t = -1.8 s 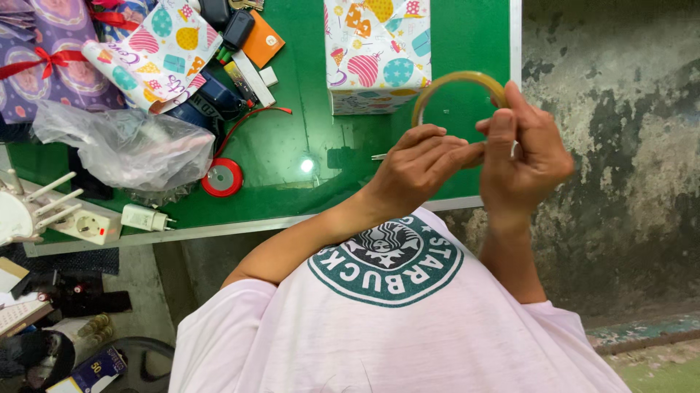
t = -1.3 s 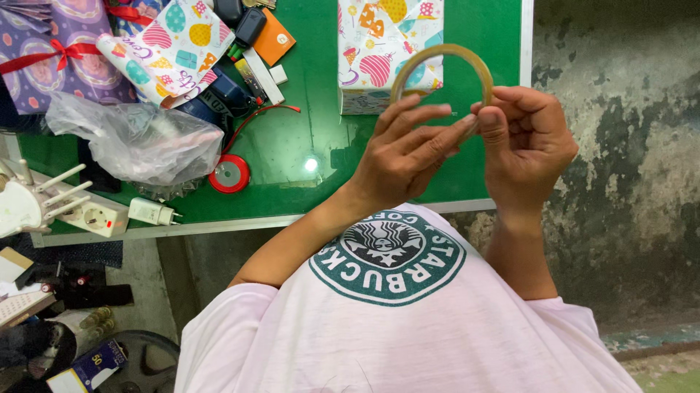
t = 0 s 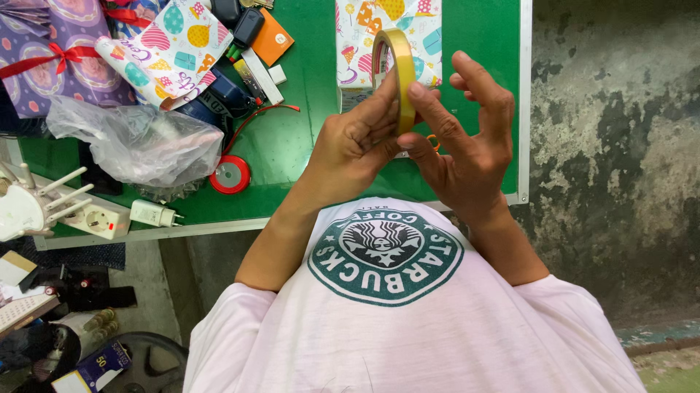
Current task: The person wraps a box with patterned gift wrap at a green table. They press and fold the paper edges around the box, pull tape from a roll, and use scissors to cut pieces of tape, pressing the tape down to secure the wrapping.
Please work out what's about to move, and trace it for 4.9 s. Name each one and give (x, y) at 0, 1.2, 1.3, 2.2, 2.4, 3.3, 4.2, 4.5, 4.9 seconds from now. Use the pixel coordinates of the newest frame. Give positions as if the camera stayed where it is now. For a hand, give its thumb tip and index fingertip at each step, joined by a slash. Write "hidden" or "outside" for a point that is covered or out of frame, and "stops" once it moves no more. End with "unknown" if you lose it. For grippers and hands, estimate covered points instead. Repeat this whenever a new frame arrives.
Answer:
roll of clear yellowish tape: (394, 83) (407, 78) (409, 83) (409, 72) (407, 69) (411, 104) (419, 88) (414, 87) (388, 64)
left hand: (407, 137)/(403, 60) (395, 136)/(425, 124) (403, 144)/(430, 129) (401, 140)/(425, 117) (397, 133)/(412, 94) (401, 159)/(402, 97) (398, 145)/(397, 98) (387, 132)/(385, 89) (344, 71)/(339, 33)
right hand: (397, 139)/(414, 90) (412, 128)/(441, 64) (413, 128)/(442, 64) (416, 119)/(454, 75) (431, 106)/(436, 61) (428, 83)/(431, 71) (447, 57)/(457, 40) (441, 63)/(454, 42) (404, 99)/(439, 47)

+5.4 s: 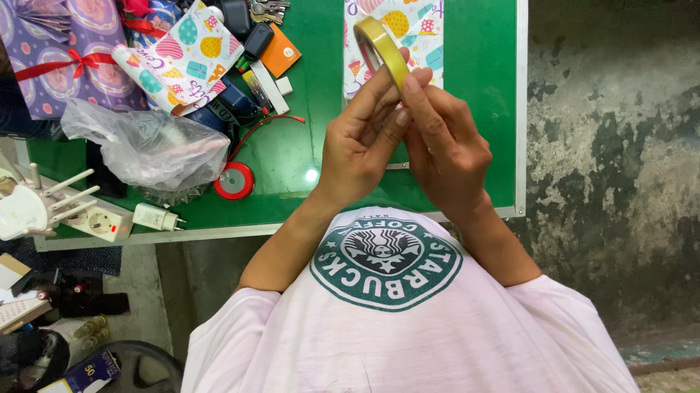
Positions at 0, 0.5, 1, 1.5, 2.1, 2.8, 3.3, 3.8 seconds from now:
roll of clear yellowish tape: (384, 61) (383, 70) (392, 74) (415, 73) (386, 39) (381, 36) (380, 36) (371, 36)
left hand: (405, 115)/(397, 64) (365, 76)/(377, 40) (354, 72)/(375, 59) (395, 109)/(410, 67) (407, 99)/(402, 69) (405, 96)/(398, 71) (405, 95)/(397, 70) (397, 94)/(401, 63)
right hand: (404, 113)/(408, 84) (394, 121)/(401, 104) (415, 109)/(425, 103) (445, 52)/(437, 40) (411, 77)/(429, 66) (412, 72)/(426, 71) (415, 68)/(431, 56) (426, 63)/(432, 60)

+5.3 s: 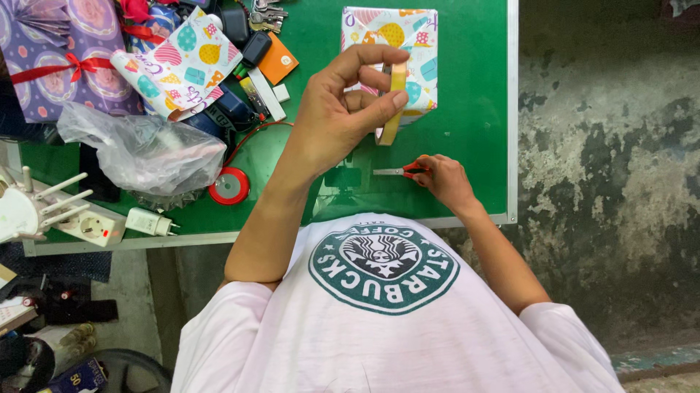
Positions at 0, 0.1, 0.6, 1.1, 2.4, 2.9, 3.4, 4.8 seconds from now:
roll of clear yellowish tape: (392, 103) (394, 100) (391, 88) (386, 76) (351, 144) (372, 173) (376, 182) (388, 168)
orange-handled scissors: (405, 171) (405, 172) (406, 160) (434, 176) (470, 131) (425, 150) (432, 138) (432, 138)
box wrapped in white balloon-patterned paper: (389, 61) (389, 61) (389, 61) (389, 61) (389, 61) (389, 61) (389, 61) (392, 76)
left hand: (401, 103)/(402, 57) (402, 107)/(400, 51) (400, 95)/(399, 38) (395, 87)/(392, 39) (352, 166)/(356, 82) (366, 181)/(397, 124) (379, 199)/(407, 138) (404, 181)/(399, 85)
right hand: (408, 174)/(411, 157) (408, 171)/(412, 153) (403, 172)/(416, 169) (433, 194)/(422, 181) (484, 138)/(478, 125) (427, 140)/(440, 139) (414, 138)/(420, 133) (417, 71)/(423, 67)

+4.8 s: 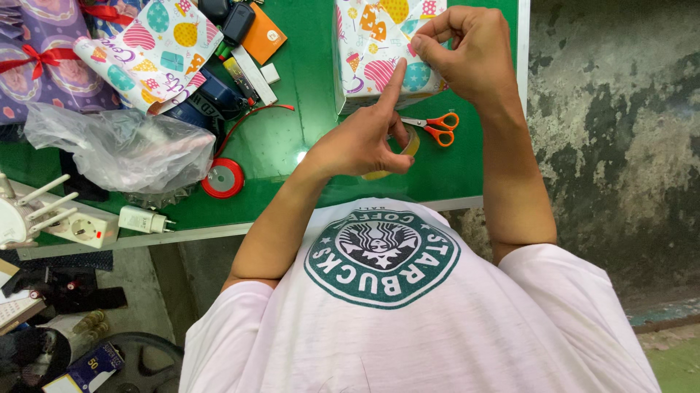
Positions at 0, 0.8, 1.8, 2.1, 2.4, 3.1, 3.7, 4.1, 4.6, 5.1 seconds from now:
roll of clear yellowish tape: (388, 151) (387, 148) (366, 93) (376, 79) (376, 81) (370, 69) (368, 68) (364, 66) (366, 62) (364, 58)
box wrapped in white balloon-patterned paper: (390, 52) (392, 51) (373, 31) stops
left hand: (405, 164)/(397, 59) (403, 161)/(396, 57) (373, 127)/(356, 59) (388, 119)/(361, 56) (386, 127)/(369, 57) (388, 120)/(370, 77) (388, 118)/(370, 83) (388, 118)/(374, 85) (392, 111)/(369, 78) (391, 110)/(377, 87)
right hand: (417, 41)/(423, 36) (420, 33)/(449, 13) outside (403, 100)/(417, 67) (387, 98)/(399, 73) (393, 87)/(415, 77) (400, 84)/(416, 72) (416, 72)/(424, 73) (412, 76)/(424, 61) (416, 75)/(424, 67)

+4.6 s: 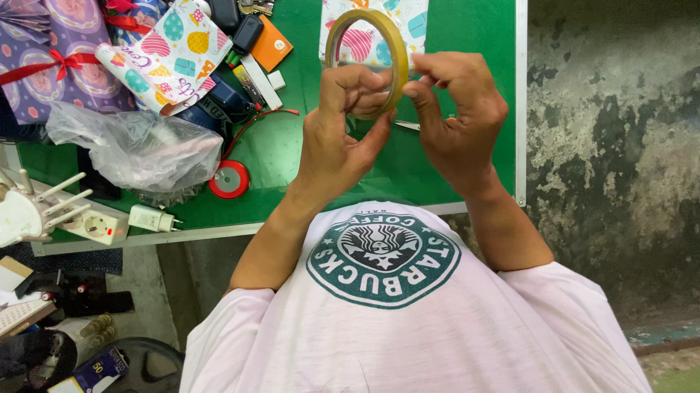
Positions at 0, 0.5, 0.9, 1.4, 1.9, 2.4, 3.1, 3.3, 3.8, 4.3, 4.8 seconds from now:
roll of clear yellowish tape: (366, 66) (365, 61) (362, 61) (377, 64) (372, 70) (402, 93) (386, 127) (388, 138) (388, 121) (384, 119) (388, 126)
orange-handled scissors: (413, 127) (413, 127) (413, 127) (413, 127) (413, 127) (413, 127) (413, 127) (413, 127) (430, 128) (471, 138) (450, 114)
left hand: (392, 113)/(369, 80) (392, 112)/(376, 89) (389, 114)/(379, 90) (398, 118)/(381, 86) (394, 121)/(376, 87) (409, 127)/(404, 60) (402, 125)/(406, 83) (400, 136)/(405, 93) (398, 124)/(397, 68) (395, 133)/(396, 70) (403, 140)/(406, 78)
right hand: (411, 79)/(422, 65) (415, 77)/(422, 70) (412, 71)/(424, 72) (423, 78)/(432, 76) (416, 80)/(424, 73) (424, 73)/(433, 75) (424, 68)/(431, 63) (494, 34)/(498, 25) (434, 132)/(440, 114) (460, 162)/(461, 144) (478, 150)/(482, 99)

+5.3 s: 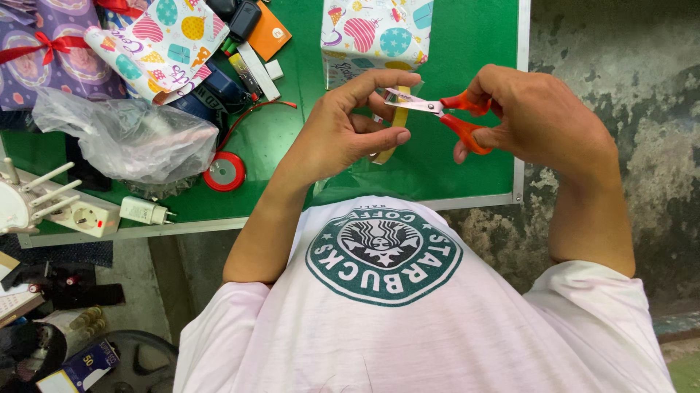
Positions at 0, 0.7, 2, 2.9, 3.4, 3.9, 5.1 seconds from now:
roll of clear yellowish tape: (390, 124) (365, 160) (361, 154) (322, 11) (348, 19) (341, 25) (310, 24)
orange-handled scissors: (446, 110) (413, 135) stops
box wrapped in white balloon-patterned paper: (376, 31) (376, 31) (376, 31) (386, 32) (384, 33) (382, 32) outside
left hand: (404, 140)/(412, 79) (361, 168)/(367, 87) (372, 164)/(378, 106) (386, 29)/outside (418, 70)/(410, 33) (412, 67)/(405, 37) (356, 42)/(341, 10)
right hand: (478, 139)/(479, 102) (428, 136)/(422, 126) (445, 66)/(452, 68) (416, 33)/(424, 30) (420, 33)/(427, 31) (415, 38)/(453, 8) (473, 33)/outside

